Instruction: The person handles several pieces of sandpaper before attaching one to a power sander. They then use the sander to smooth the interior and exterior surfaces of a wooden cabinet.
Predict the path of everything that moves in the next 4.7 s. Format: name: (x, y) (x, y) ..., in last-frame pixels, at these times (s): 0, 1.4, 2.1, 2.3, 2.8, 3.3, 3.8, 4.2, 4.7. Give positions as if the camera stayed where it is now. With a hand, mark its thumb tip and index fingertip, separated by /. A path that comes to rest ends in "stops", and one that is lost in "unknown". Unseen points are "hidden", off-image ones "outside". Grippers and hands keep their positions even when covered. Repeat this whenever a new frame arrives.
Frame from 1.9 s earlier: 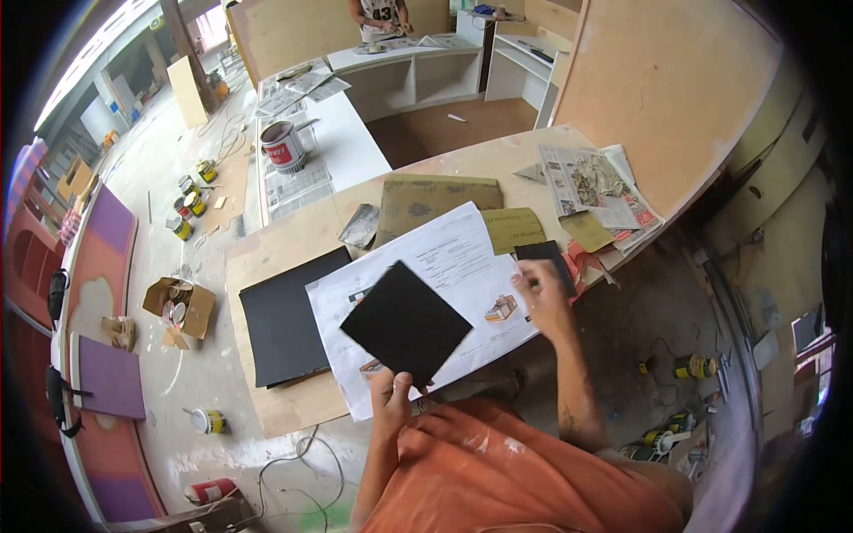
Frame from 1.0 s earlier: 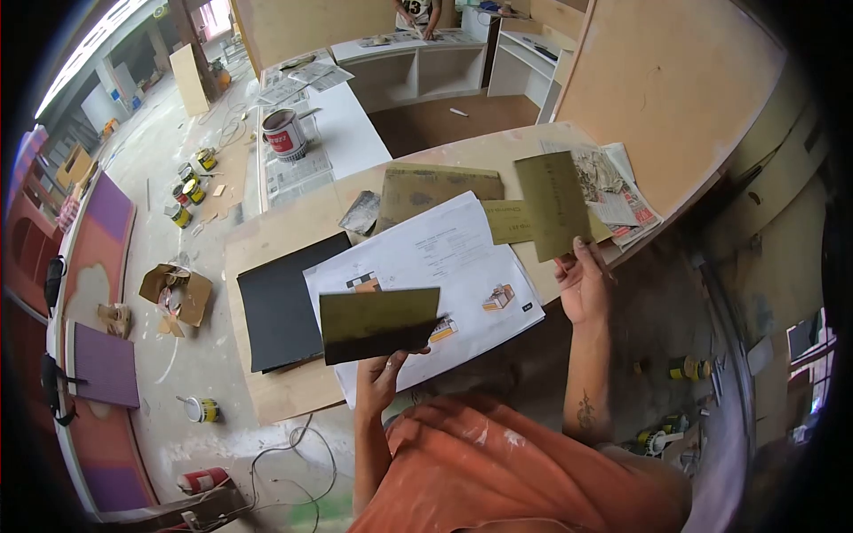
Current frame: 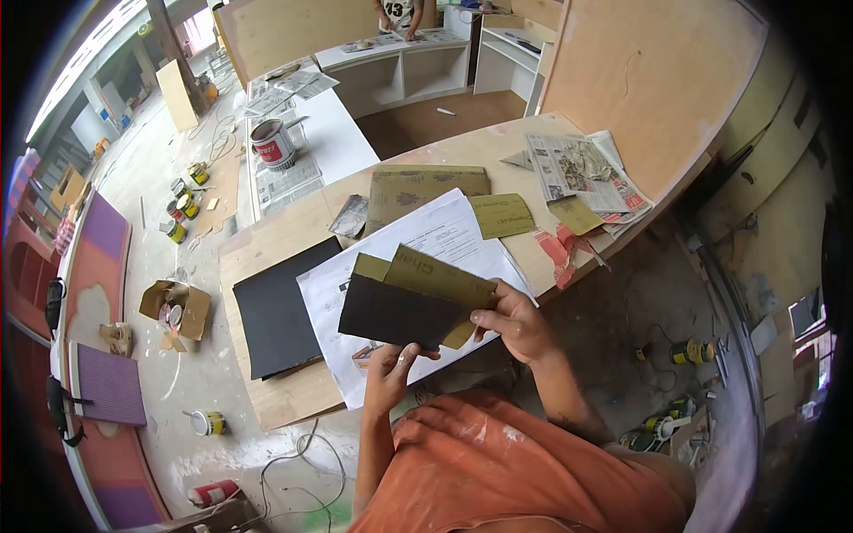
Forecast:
black sandpaper sheets: (397, 310) (381, 302) (379, 287) (359, 276) (373, 278) (379, 276) (382, 273) (395, 268) (428, 271)
olive-backed sandpaper sheet: (444, 286) (449, 291) (459, 282) (442, 305) (458, 289) (464, 294) (466, 306) (472, 301) (495, 315)
left hand: (416, 345)/(431, 348) (403, 339)/(395, 326) (402, 328)/(396, 324) (384, 317)/(379, 318) (404, 316)/(393, 307) (388, 308)/(393, 310) (395, 306)/(405, 318) (402, 305)/(411, 317) (428, 309)/(438, 333)
right hand: (477, 314)/(470, 292) (428, 345)/(424, 335) (428, 331)/(426, 333) (423, 348)/(422, 349) (433, 334)/(427, 331) (440, 341)/(437, 333) (434, 346)/(434, 338) (426, 336)/(426, 327) (436, 339)/(433, 333)

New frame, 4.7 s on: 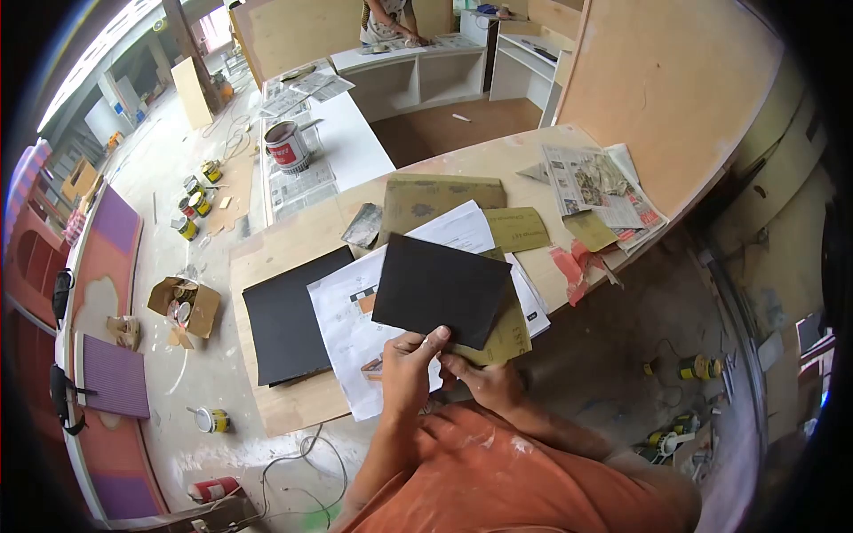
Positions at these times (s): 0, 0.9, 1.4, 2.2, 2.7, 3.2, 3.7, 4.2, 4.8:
black sandpaper sheets: (441, 289) (459, 305) (458, 299) (462, 302) (476, 307) (471, 297) (490, 257) (543, 235) (648, 222)
olive-backed sandpaper sheet: (507, 336) (521, 344) (515, 343) (484, 356) (513, 341) (480, 352) (504, 327) (649, 287) (698, 292)
left hand: (440, 328)/(449, 352) (416, 328)/(433, 337) (423, 333)/(432, 348) (431, 337)/(450, 361) (442, 343)/(461, 358) (423, 331)/(444, 353) (453, 306)/(472, 312) (493, 229)/(465, 220) (696, 290)/(692, 296)
right hand: (447, 358)/(444, 351) (452, 357)/(451, 351) (452, 356)/(450, 354) (447, 365)/(444, 361) (470, 347)/(467, 351) (450, 362)/(450, 365) (478, 355)/(475, 350) (646, 304)/(640, 309) (690, 313)/(687, 310)

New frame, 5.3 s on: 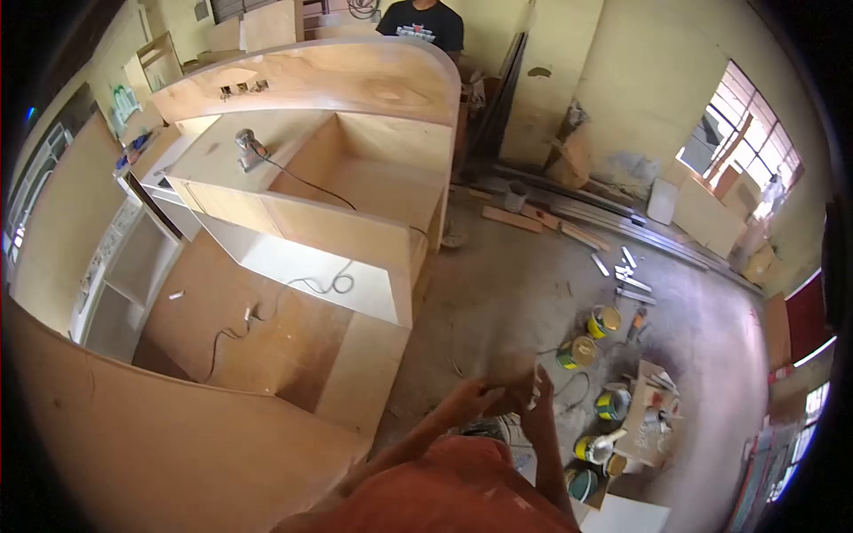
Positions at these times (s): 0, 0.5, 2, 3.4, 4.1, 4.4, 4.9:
olive-backed sandpaper sheet: (508, 384) (349, 273) (405, 188) (401, 219) (405, 205) (406, 207) (420, 219)
power sander: (248, 149) (248, 149) (385, 161) (407, 194) stops
worn dusty sandpaper sheet: hidden hidden (373, 156) (404, 190) (404, 184) stops
left hand: (494, 390)/(492, 387) (350, 269)/(338, 268) (367, 173)/(365, 184) (386, 204)/(384, 195) (391, 191)/(390, 180) (387, 194)/(384, 184) (409, 197)/(394, 200)
right hand: (513, 395)/(536, 370) (406, 206)/(405, 214) (410, 163)/(392, 164) (410, 176)/(395, 183) (410, 176)/(394, 182) (402, 179)/(391, 182) (414, 183)/(402, 180)

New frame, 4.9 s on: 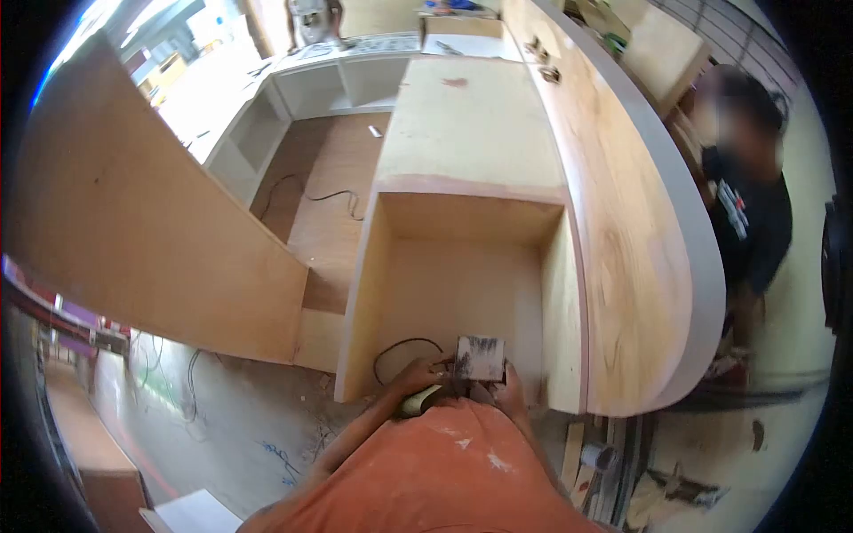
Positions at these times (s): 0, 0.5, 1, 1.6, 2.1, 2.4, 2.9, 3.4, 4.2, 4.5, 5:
olive-backed sandpaper sheet: (420, 400) (444, 400) (443, 395) (444, 399) (442, 399) (433, 400) (415, 403) (403, 400) (443, 352) (450, 332) (454, 305)
power sander: (477, 370) (468, 354) (468, 347) (471, 359) (465, 352) (474, 350) (474, 350) (474, 350) (474, 350) (474, 350) (467, 357)
worn dusty sandpaper sheet: (480, 358) (482, 345) (483, 342) (492, 362) (524, 315) (523, 390) (562, 469) (602, 450) (637, 421) (637, 421) hidden
left hand: (449, 379)/(453, 357) (450, 367)/(444, 348) (453, 354)/(443, 348) (453, 371)/(449, 365) (447, 376)/(441, 371) (448, 374)/(439, 363) (433, 364)/(433, 364) (427, 361)/(424, 366) (424, 319)/(430, 325) (435, 318)/(430, 311) (449, 330)/(449, 319)
right hand: (480, 379)/(491, 357) (480, 364)/(496, 343) (485, 353)/(492, 338) (496, 365)/(497, 354) (546, 315)/(538, 312) (532, 392)/(524, 395) (549, 479)/(544, 477) (579, 464)/(576, 460) (472, 384)/(474, 372) (462, 366)/(463, 349) (479, 326)/(477, 317)

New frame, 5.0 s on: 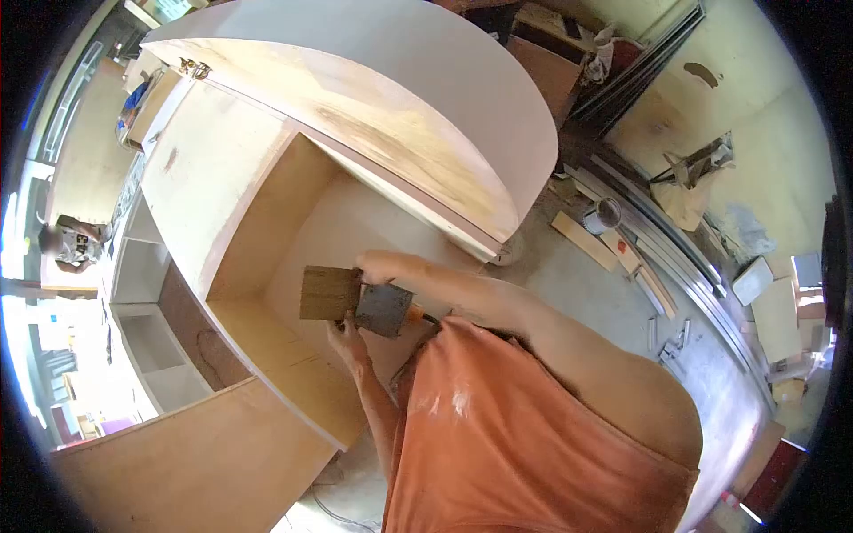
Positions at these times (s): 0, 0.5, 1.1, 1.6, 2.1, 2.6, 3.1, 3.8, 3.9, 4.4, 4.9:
olive-backed sandpaper sheet: (329, 293) (364, 261) (357, 265) (362, 274) (358, 275) (362, 270) stops
power sander: (384, 309) (406, 292) (400, 298) (400, 302) (402, 301) stops
left hand: (348, 312)/(340, 305) (363, 293)/(364, 292) (358, 299)/(358, 297) (365, 309)/(363, 305) (364, 313)/(358, 309) (370, 314)/(367, 308) stops
right hand: (363, 281)/(356, 276) (395, 264)/(392, 260) (389, 264)/(392, 261) (391, 263)/(389, 267) (390, 266)/(391, 270) (392, 263)/(393, 268) (400, 256)/(398, 261) (402, 264)/(395, 263) stops

